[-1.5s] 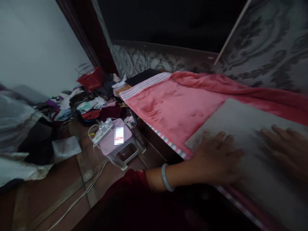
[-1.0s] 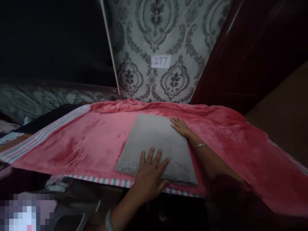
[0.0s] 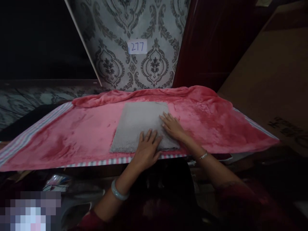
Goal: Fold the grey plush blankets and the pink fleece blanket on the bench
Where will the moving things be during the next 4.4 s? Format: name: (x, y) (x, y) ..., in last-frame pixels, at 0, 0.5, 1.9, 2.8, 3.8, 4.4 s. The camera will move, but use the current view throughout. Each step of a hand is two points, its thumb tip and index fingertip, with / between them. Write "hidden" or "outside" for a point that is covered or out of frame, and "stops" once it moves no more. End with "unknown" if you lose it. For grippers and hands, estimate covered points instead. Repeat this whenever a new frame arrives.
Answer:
left hand: (160, 151)/(161, 138) (156, 161)/(162, 147) (130, 150)/(130, 139) (127, 150)/(128, 137) (129, 148)/(129, 138) (122, 142)/(119, 134)
right hand: (162, 125)/(159, 118) (163, 135)/(160, 127) (126, 123)/(122, 118) (119, 121)/(117, 117) (153, 107)/(153, 103) (172, 127)/(166, 123)

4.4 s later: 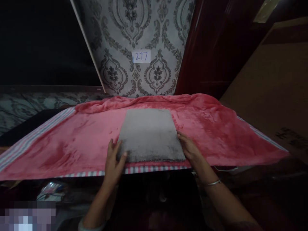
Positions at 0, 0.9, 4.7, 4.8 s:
left hand: (125, 151)/(122, 141) (124, 137)/(126, 136) unknown

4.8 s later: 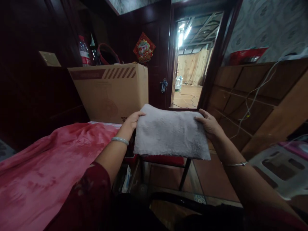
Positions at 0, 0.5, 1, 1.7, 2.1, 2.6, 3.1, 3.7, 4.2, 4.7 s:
grey plush blanket: (171, 132) (170, 133) (170, 133) (169, 138) stops
left hand: (146, 112)/(148, 110) (146, 114)/(145, 115) (146, 113)/(147, 113) (163, 127)/(162, 113) (163, 130)/(160, 117) (165, 132)/(163, 116) (169, 137)/(164, 117) (168, 137)/(164, 117) (137, 144)/(139, 139) (65, 189)/(71, 187)
right hand: (194, 117)/(195, 109) (194, 118)/(193, 112) (195, 119)/(194, 115) (169, 129)/(169, 113) (168, 130)/(169, 115) (169, 131)/(169, 115) (175, 132)/(175, 117) (174, 133)/(176, 118) (176, 133)/(177, 119) (145, 161)/(136, 146)

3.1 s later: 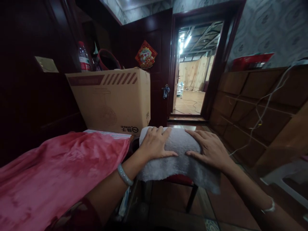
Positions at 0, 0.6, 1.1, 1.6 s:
left hand: (179, 157)/(171, 129) (177, 156)/(171, 129) (138, 165)/(140, 158) outside/(47, 227)
right hand: (186, 149)/(185, 130) (185, 151)/(186, 131) (187, 152)/(186, 132) (149, 201)/(136, 178)

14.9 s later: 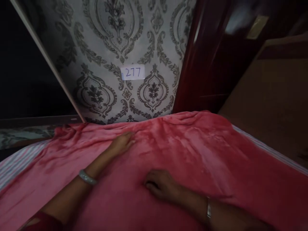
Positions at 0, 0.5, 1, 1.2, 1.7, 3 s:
pink fleece blanket: (149, 167) (149, 167) (156, 163) (156, 161) (158, 166) (158, 158)
right hand: (149, 186)/(144, 186) (182, 157)/(175, 150) (281, 158)/(287, 161) (280, 160)/(286, 163) outside (304, 166)/(303, 166)

